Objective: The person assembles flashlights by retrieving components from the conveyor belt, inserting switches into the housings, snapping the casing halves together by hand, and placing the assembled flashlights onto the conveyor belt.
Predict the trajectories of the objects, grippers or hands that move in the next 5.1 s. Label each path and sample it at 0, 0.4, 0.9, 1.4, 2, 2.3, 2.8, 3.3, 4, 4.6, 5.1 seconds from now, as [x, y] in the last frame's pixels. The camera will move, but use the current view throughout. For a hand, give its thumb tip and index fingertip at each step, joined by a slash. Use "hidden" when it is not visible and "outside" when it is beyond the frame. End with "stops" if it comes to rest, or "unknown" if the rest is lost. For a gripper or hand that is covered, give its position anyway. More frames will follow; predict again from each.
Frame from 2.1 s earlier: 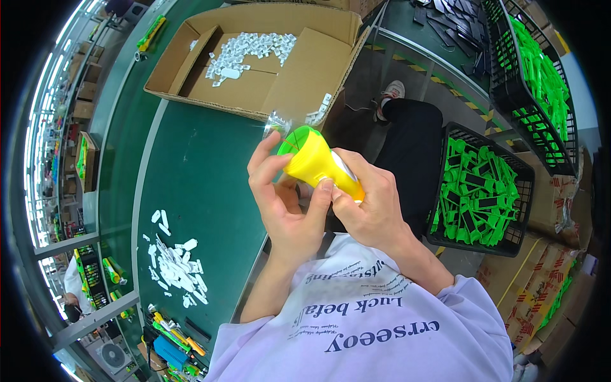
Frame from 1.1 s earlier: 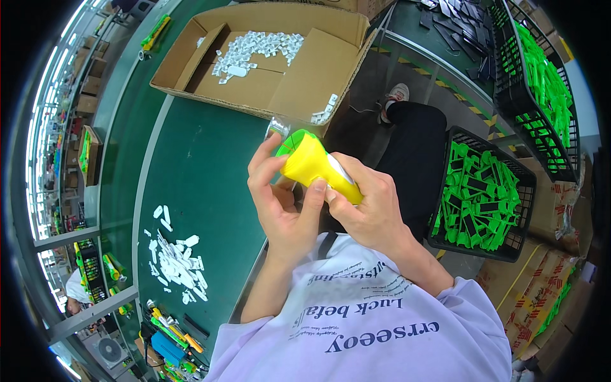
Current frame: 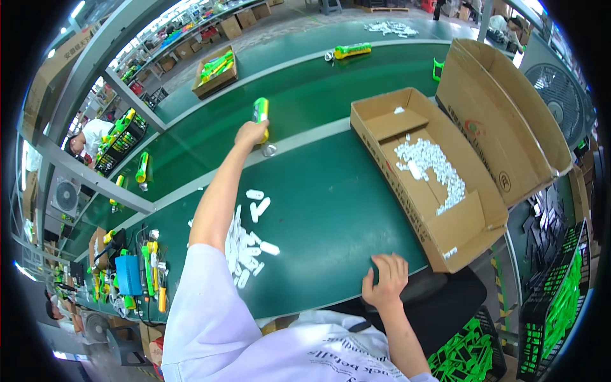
green and yellow flashlight: [261, 118] [231, 106] [198, 130] stops
green and yellow flashlight: [351, 51] [351, 51] [353, 54] [339, 55] [308, 105] [328, 214] [375, 287] [374, 273] [379, 270] [376, 270] [378, 265]
left hand: [269, 123]/[259, 132] [246, 105]/[228, 101] [340, 57]/[326, 44] [327, 64]/[315, 56] [287, 122]/[280, 105] [286, 216]/[302, 187] [336, 257]/[350, 221] [365, 295]/[358, 256] [370, 296]/[370, 263] [369, 296]/[372, 266] [368, 284]/[363, 278]
right hand: [372, 272]/[376, 259] [372, 282]/[372, 271] [363, 291]/[364, 280] [367, 284]/[367, 276] [375, 270]/[372, 266] [403, 265]/[404, 243] [377, 272]/[360, 273] [398, 253]/[374, 260] [394, 261]/[381, 253] [391, 269]/[378, 255] [362, 286]/[378, 258]

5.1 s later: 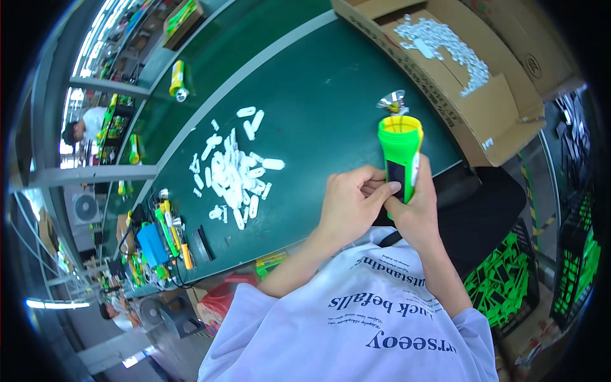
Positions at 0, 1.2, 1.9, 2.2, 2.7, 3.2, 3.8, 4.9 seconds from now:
green and yellow flashlight: [401, 162] [404, 166] [410, 171] [412, 172] [420, 172] [400, 167] [401, 172] [502, 229]
white oval plastic cover: [273, 164] [327, 166] [372, 171] [398, 167] [407, 164] [388, 165] hidden hidden
left hand: [392, 187]/[384, 181] [316, 165]/[331, 162] [359, 178]/[368, 159] [398, 184]/[397, 158] [402, 174]/[404, 159] [406, 167]/[394, 164] [417, 175]/[401, 156] [459, 93]/[463, 87]
right hand: [386, 191]/[399, 153] [382, 191]/[391, 160] [387, 198]/[395, 159] [391, 200]/[397, 156] [396, 200]/[403, 155] [382, 196]/[400, 164] [380, 197]/[403, 177] [486, 267]/[477, 236]

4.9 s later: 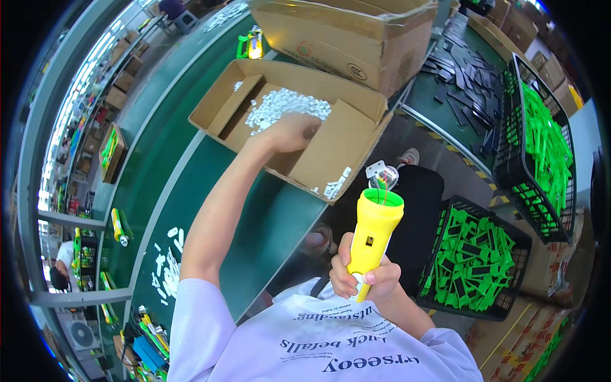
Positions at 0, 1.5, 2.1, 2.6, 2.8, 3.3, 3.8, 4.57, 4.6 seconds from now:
green and yellow flashlight: [372, 241] [274, 235] [250, 245] [246, 250] [245, 251] [231, 256] [236, 245] [248, 239] [248, 239]
small white switch button: hidden [279, 233] [279, 248] [284, 249] [284, 249] [267, 245] [272, 241] [279, 240] [279, 240]
left hand: [314, 143]/[316, 134] [268, 233]/[275, 227] [278, 251]/[273, 246] [281, 252]/[276, 248] [280, 254]/[275, 250] [275, 248]/[254, 215] [277, 243]/[256, 215] [283, 244]/[263, 216] [284, 244]/[263, 216]
right hand: [370, 280]/[347, 259] [313, 259]/[292, 248] [305, 274]/[282, 261] [301, 279]/[280, 261] [299, 279]/[279, 260] [284, 268]/[275, 246] [283, 251]/[285, 220] [290, 250]/[292, 220] [291, 249]/[293, 220]

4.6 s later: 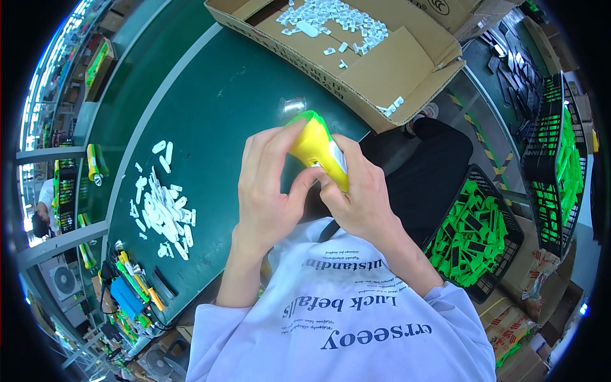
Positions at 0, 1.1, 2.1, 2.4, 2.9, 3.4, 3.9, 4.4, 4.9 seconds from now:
green and yellow flashlight: [320, 153] [315, 159] [290, 187] [250, 159] [156, 79] [118, 110] stops
left hand: [317, 171]/[303, 127] [300, 173]/[288, 152] [281, 201]/[261, 156] [242, 190]/[227, 181] [157, 79]/[154, 101] [138, 58]/[125, 64] outside outside outside
right hand: [321, 180]/[330, 142] [320, 188]/[329, 148] [309, 194]/[283, 174] [313, 167]/[311, 134] [322, 160]/[316, 148] [319, 171]/[314, 155] [316, 182]/[315, 169] [319, 178]/[317, 166] [316, 176]/[313, 162]

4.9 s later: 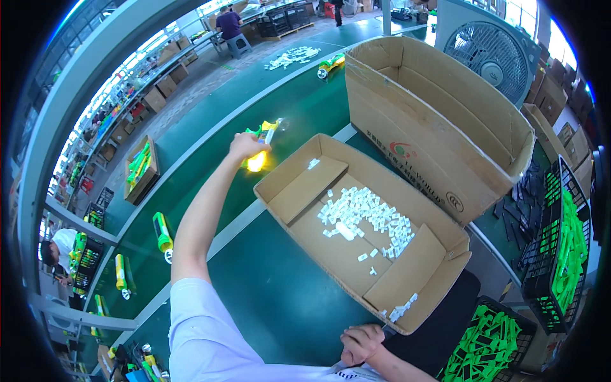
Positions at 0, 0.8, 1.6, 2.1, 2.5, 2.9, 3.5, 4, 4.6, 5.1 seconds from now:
green and yellow flashlight: [258, 146] [309, 352] [314, 367] [315, 371] [322, 369] [326, 367] [326, 366] [320, 362] [311, 364] [322, 363]
left hand: [267, 149]/[256, 147] [313, 359]/[298, 335] [298, 366]/[296, 341] [313, 377]/[295, 345] [325, 374]/[311, 347] [328, 372]/[315, 344] [329, 371]/[315, 344] [326, 364]/[314, 346] [330, 366]/[319, 353] [336, 362]/[326, 354]
right hand: [346, 346]/[344, 336] [314, 344]/[301, 333] [325, 357]/[315, 341] [326, 360]/[318, 339] [325, 362]/[321, 338] [328, 358]/[324, 336] [330, 359]/[324, 336] [325, 356]/[321, 337] [322, 360]/[326, 339] [325, 358]/[335, 338]

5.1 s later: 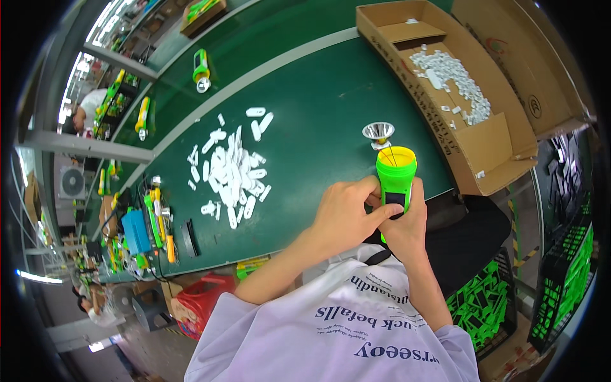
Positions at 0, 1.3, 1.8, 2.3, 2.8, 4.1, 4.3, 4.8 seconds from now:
green and yellow flashlight: [395, 187] [430, 224] [423, 215] [421, 220] [413, 222] [415, 220] stops
white oval plastic cover: [256, 131] [256, 131] [257, 131] [271, 127] [318, 162] [408, 212] [409, 215] [409, 220]
left hand: [395, 208]/[384, 196] [387, 106]/[382, 98] [255, 124]/[250, 119] [268, 124]/[264, 119] [313, 169]/[317, 150] [403, 224]/[403, 203] [403, 225]/[404, 206] [407, 221]/[402, 210]
right hand: [376, 205]/[396, 182] [403, 245]/[420, 209] [399, 237]/[412, 205] [395, 239]/[409, 206] [391, 245]/[401, 208] [394, 238]/[409, 201] [395, 238]/[410, 199] [399, 246]/[407, 202]

